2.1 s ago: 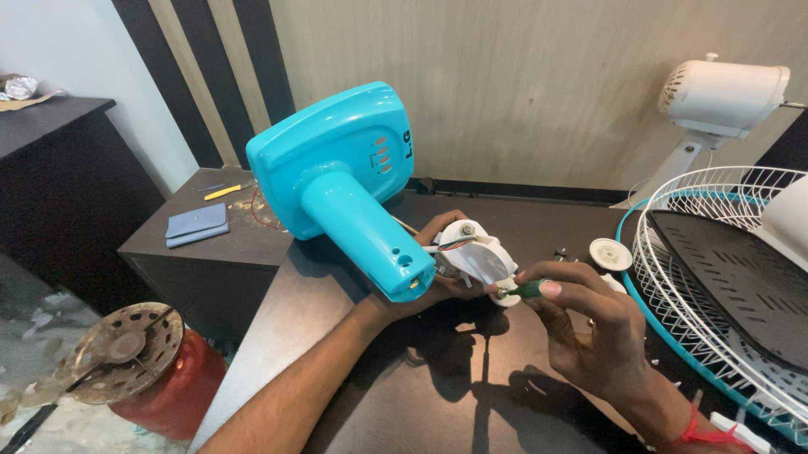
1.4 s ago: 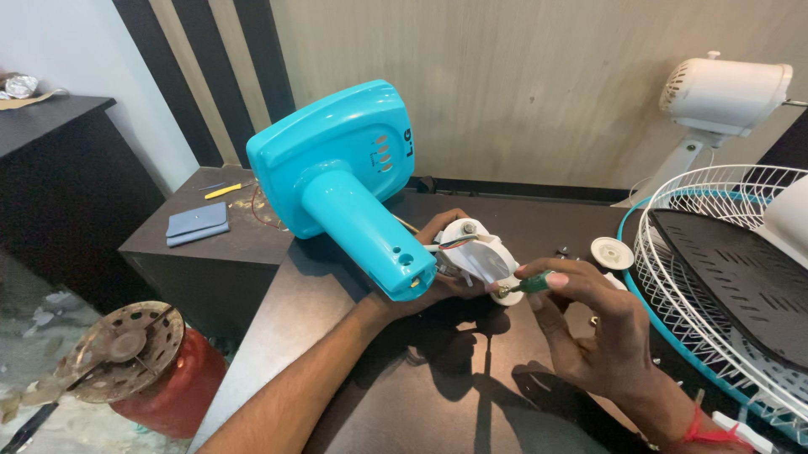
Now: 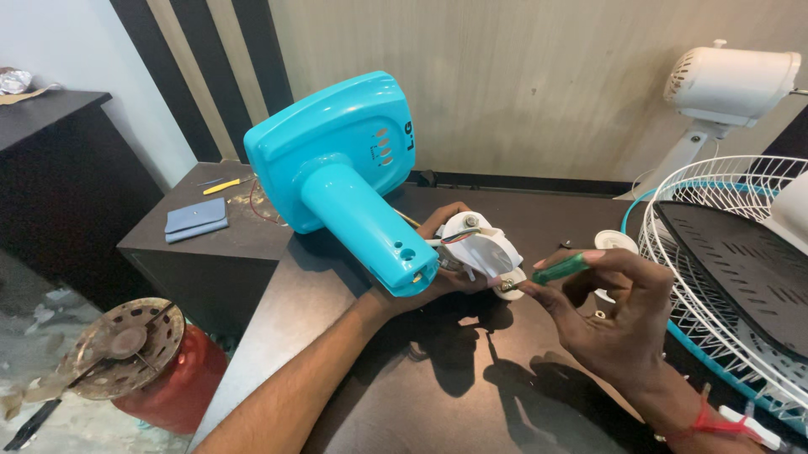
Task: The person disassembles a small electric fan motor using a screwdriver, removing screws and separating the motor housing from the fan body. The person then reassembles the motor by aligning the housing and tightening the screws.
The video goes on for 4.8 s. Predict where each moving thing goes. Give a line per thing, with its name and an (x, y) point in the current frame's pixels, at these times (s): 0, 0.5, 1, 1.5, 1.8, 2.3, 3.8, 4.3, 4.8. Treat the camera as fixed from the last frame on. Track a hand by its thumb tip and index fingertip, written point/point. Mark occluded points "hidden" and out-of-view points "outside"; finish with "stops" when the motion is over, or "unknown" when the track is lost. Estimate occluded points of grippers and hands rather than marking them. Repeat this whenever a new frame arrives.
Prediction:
green-handled screwdriver: (553, 271) (559, 272) (560, 269) (557, 269) (554, 270) (545, 273) (536, 300) (534, 297) (562, 297)
small wide-head screw: (506, 286) (504, 287) (504, 287) (503, 286) (502, 286) (502, 287) (502, 289) (501, 288) (522, 277)
right hand: (533, 289)/(597, 248) (537, 289)/(605, 252) (538, 283)/(607, 247) (535, 287)/(601, 244) (541, 285)/(591, 251) (529, 287)/(566, 247) (508, 309)/(506, 286) (507, 307)/(510, 284) (529, 292)/(531, 277)

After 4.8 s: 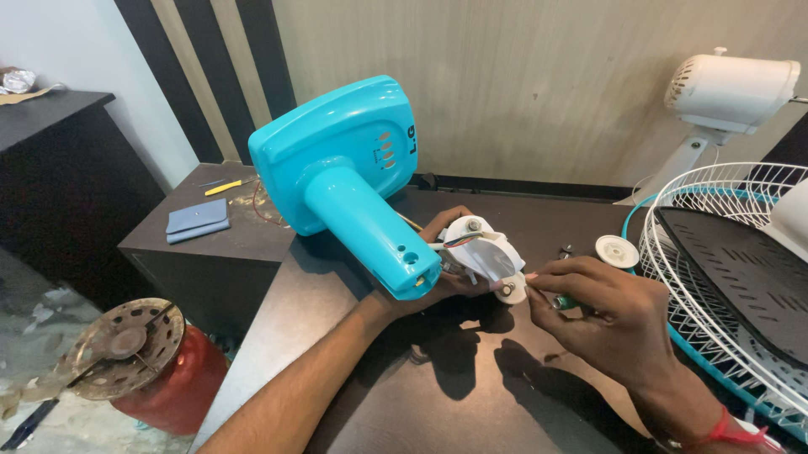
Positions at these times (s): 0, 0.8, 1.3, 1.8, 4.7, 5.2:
green-handled screwdriver: (564, 301) (579, 308) (603, 311) (635, 295) outside outside
small wide-head screw: (525, 281) (523, 279) (545, 277) hidden (653, 438) (653, 437)
right hand: (532, 296)/(534, 281) (536, 295)/(535, 279) (556, 279)/(557, 268) (590, 270)/(589, 256) outside/(750, 450) outside/(674, 442)

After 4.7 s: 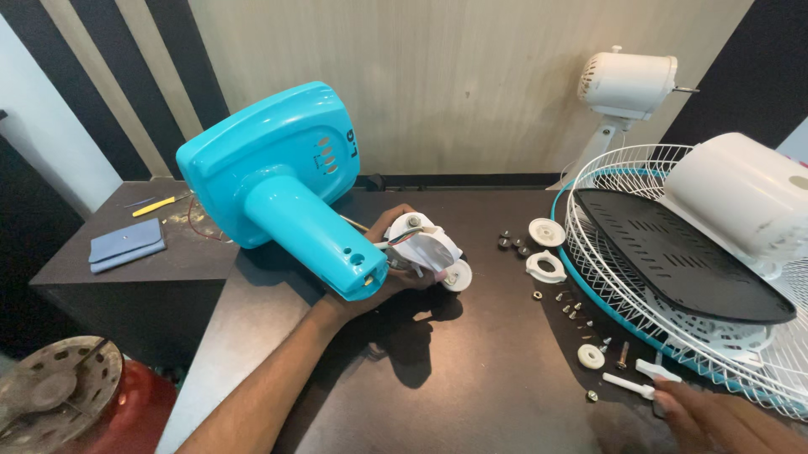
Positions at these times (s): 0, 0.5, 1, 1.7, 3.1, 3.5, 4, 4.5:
green-handled screwdriver: (660, 410) (645, 435) (629, 410) (544, 399) (801, 449) (736, 426) (627, 386) (464, 328)
small wide-head screw: (592, 396) (590, 394) hidden hidden hidden (742, 426) stops
right hand: (671, 421)/(667, 391) (618, 422)/(605, 395) (597, 409)/(597, 395) (514, 409)/(513, 397) (772, 442)/(768, 420) (794, 429)/(793, 420) (718, 392)/(679, 398) (430, 306)/(448, 305)

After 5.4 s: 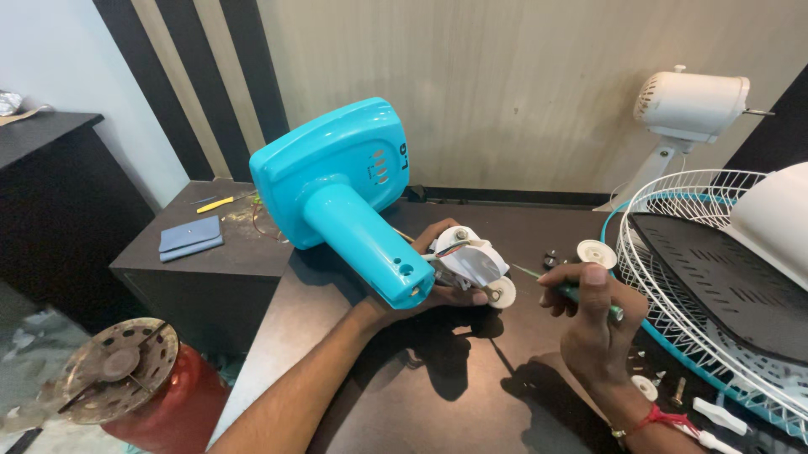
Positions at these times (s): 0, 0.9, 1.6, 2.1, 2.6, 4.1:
green-handled screwdriver: (569, 293) (533, 293) (532, 285) (538, 288) (525, 312) (594, 238)
metal link arm: hidden (474, 288) (480, 286) (482, 290) (462, 297) (445, 297)
right hand: (590, 271)/(547, 287) (489, 307)/(509, 281) (488, 303)/(524, 272) (486, 303)/(528, 275) (467, 330)/(512, 294) (572, 242)/(563, 235)

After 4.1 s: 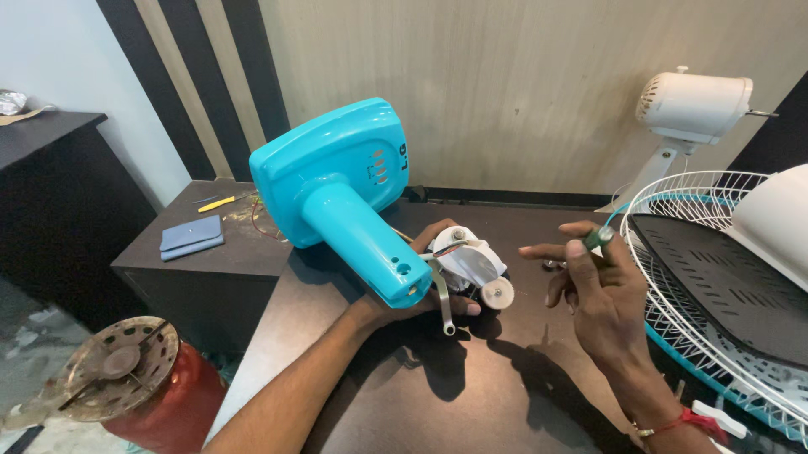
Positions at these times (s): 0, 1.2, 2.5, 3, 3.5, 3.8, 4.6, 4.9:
green-handled screwdriver: (593, 241) (550, 292) (523, 296) (525, 303) (527, 302) (521, 299) (511, 299) (510, 297)
right hand: (571, 245)/(562, 238) (518, 298)/(548, 275) (506, 306)/(525, 268) (510, 307)/(525, 286) (511, 305)/(514, 285) (506, 304)/(522, 289) (566, 271)/(554, 305) (559, 268)/(552, 312)

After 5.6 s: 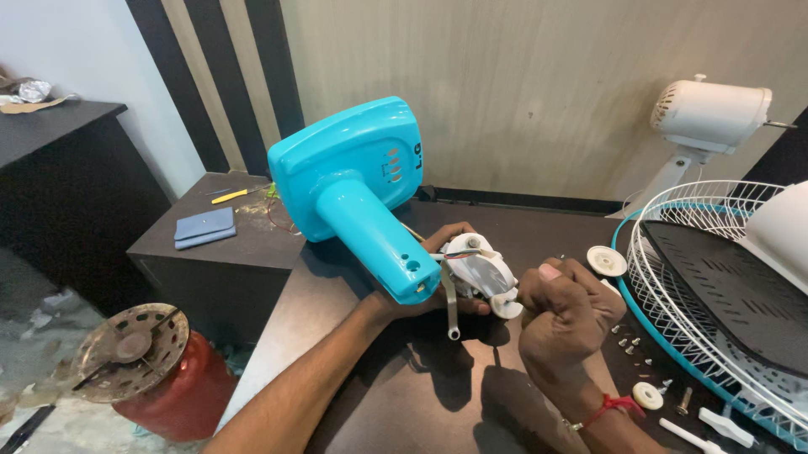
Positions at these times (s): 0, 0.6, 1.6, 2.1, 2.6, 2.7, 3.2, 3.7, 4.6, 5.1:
green-handled screwdriver: (519, 299) (518, 300) (540, 307) (510, 299) (515, 297) (510, 298) (510, 298) (530, 297) (534, 297) (544, 292)
right hand: (554, 270)/(558, 316) (563, 266)/(568, 311) (585, 269)/(570, 316) (585, 265)/(546, 308) (544, 268)/(551, 309) (537, 270)/(542, 309) (535, 299)/(559, 312) (555, 289)/(539, 297) (511, 306)/(550, 284) (523, 298)/(555, 271)

